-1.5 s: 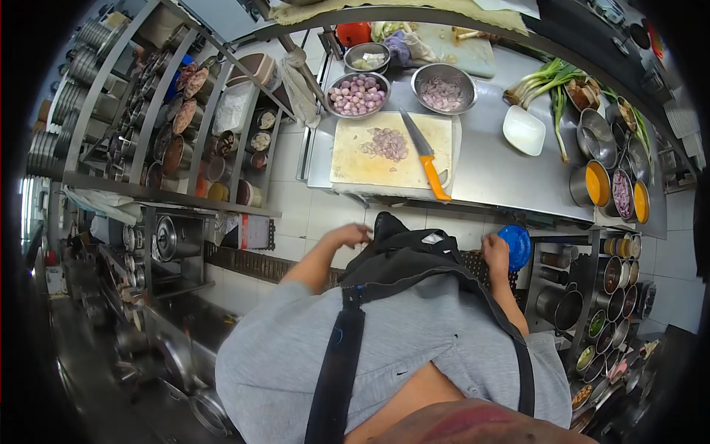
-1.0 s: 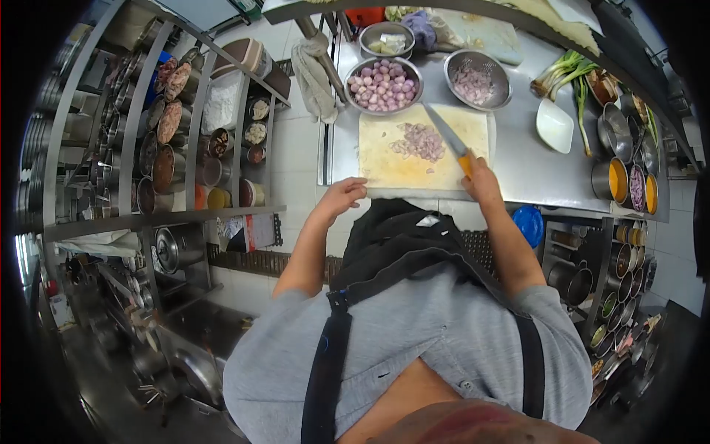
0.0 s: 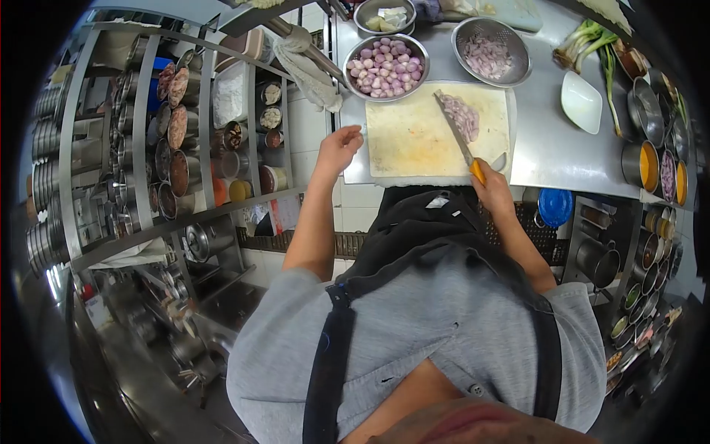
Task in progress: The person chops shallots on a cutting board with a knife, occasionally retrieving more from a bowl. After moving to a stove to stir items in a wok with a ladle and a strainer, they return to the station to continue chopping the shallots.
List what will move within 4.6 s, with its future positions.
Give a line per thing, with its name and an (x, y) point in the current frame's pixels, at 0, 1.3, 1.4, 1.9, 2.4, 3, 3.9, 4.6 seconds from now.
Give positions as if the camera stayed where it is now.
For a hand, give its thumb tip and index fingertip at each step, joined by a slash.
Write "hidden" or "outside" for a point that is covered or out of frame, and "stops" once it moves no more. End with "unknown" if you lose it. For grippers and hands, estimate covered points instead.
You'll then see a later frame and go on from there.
orange-handled knife: (461, 141) (443, 150) (435, 152) (430, 159) (417, 148) (414, 143) (403, 135) (405, 138)
left hand: (361, 137)/(358, 127) (402, 141)/(396, 134) stops
right hand: (473, 173)/(476, 157) (457, 171)/(459, 165) (452, 174)/(454, 169) (448, 179)/(450, 173) (434, 166)/(436, 162) (430, 160)/(432, 156) (417, 149)/(420, 145) (420, 152)/(422, 151)

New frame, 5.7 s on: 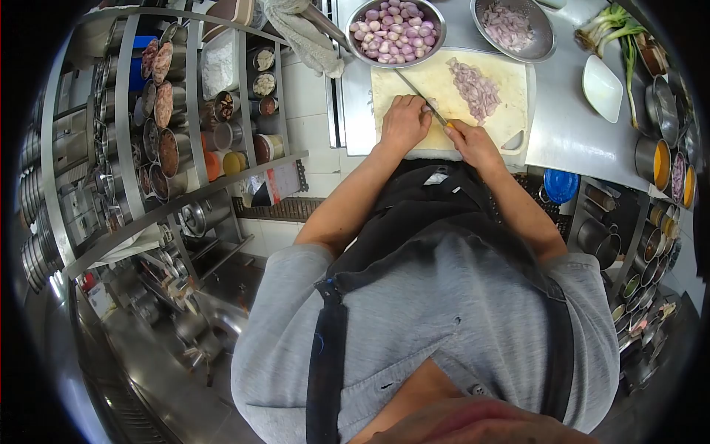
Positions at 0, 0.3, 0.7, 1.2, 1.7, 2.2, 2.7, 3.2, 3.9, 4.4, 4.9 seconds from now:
orange-handled knife: (434, 111) (455, 115) (430, 123) (419, 113) (411, 107) (417, 109) (426, 109) (418, 109) (412, 106) (416, 109) (417, 111)
left hand: (426, 112)/(422, 104) (423, 108)/(421, 100) (411, 118)/(411, 111) stops
right hand: (447, 127)/(449, 124) (473, 138)/(473, 134) (451, 144)/(453, 142) (440, 132)/(442, 131) (430, 125)/(432, 121) (435, 127)/(438, 126) (444, 127)/(447, 126) (436, 126)/(438, 123) (430, 123)/(433, 118) (436, 127)/(438, 124) (435, 125)/(435, 124)

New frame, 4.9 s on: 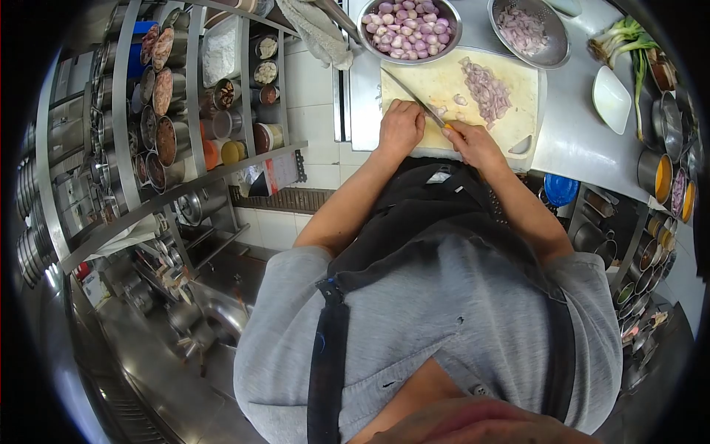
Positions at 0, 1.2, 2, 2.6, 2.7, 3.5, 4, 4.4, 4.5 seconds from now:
orange-handled knife: (427, 110) (463, 111) (464, 111) (443, 119) (437, 119) (424, 115) (433, 111) (422, 103) (424, 104)
peeled shallot: hidden hidden (397, 33) (410, 107) (411, 107) (409, 106) (418, 103) stops
left hand: (420, 112)/(420, 110) (392, 39)/(397, 30) (389, 38)/(400, 32) (405, 115)/(409, 102) (403, 117)/(406, 104) (407, 112)/(405, 103) (416, 107)/(413, 98) stops
right hand: (445, 125)/(445, 124) (479, 135)/(479, 133) (479, 135)/(480, 132) (463, 142)/(463, 138) (458, 144)/(459, 140) (444, 134)/(447, 131) (453, 133)/(456, 131) (441, 124)/(444, 121) (444, 125)/(447, 121)

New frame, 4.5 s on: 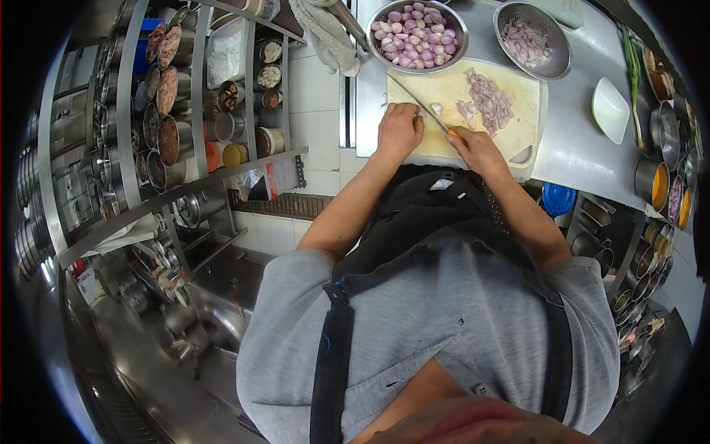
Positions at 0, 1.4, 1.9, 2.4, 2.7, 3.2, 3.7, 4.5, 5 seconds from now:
orange-handled knife: (429, 113) (435, 117) (427, 113) (419, 109) (428, 117) (422, 112) (443, 133) (441, 122) (424, 115)
left hand: (418, 117)/(417, 109) (420, 115)/(419, 108) (417, 114)/(418, 111) (418, 114)/(418, 112) (418, 114)/(418, 112) (418, 114)/(419, 112) (437, 103)/(439, 98) (421, 122)/(427, 112) (419, 122)/(420, 117)

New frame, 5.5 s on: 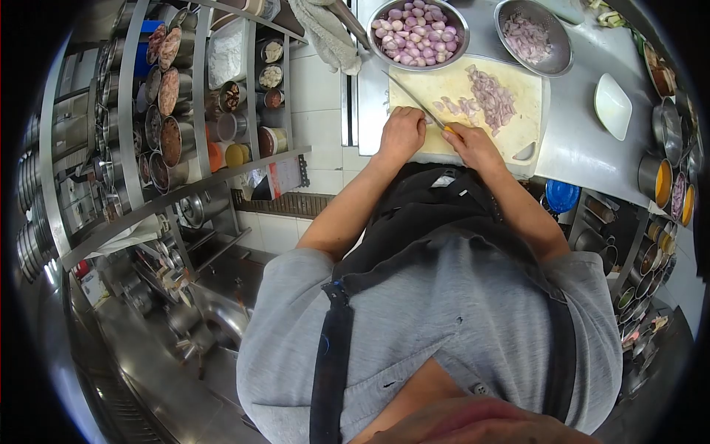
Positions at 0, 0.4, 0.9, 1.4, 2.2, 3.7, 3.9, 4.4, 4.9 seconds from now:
orange-handled knife: (426, 111) (430, 111) (432, 117) (434, 116) (423, 108) (421, 108) (422, 108) (458, 111) (465, 110)
left hand: (421, 119)/(422, 115) (423, 118)/(422, 115) (424, 118)/(424, 114) (425, 118)/(425, 114) (423, 115)/(422, 115) (423, 115)/(423, 114) (424, 115)/(424, 113) (442, 122)/(443, 112) (512, 188)/(514, 182)
right hand: (446, 131)/(448, 127) (449, 129)/(451, 125) (451, 138)/(452, 135) (454, 139)/(456, 135) (443, 127)/(446, 125) (441, 127)/(442, 130) (443, 126)/(444, 128) (484, 143)/(487, 128) (518, 249)/(520, 246)

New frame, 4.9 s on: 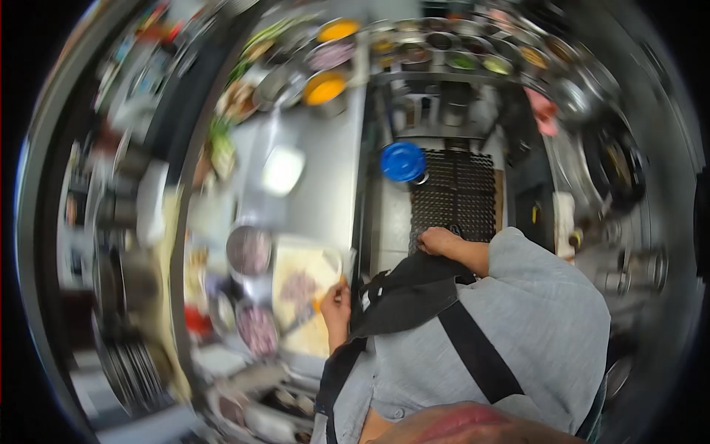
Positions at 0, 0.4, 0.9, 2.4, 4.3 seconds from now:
long metal ladle with wooden handle: hidden (605, 237) (605, 237) (645, 70) (592, 242)
long-handled mesh strainer: (617, 169) (617, 169) (617, 169) hidden (637, 175)
left hand: (345, 285)/(344, 281) (423, 196)/(420, 190) (407, 213)/(404, 213) (449, 124)/(444, 128) (429, 187)/(427, 185)
right hand: (422, 245)/(422, 240) (531, 184)/(530, 183) (592, 250)/(593, 256) (640, 81)/(642, 83) (624, 212)/(624, 207)

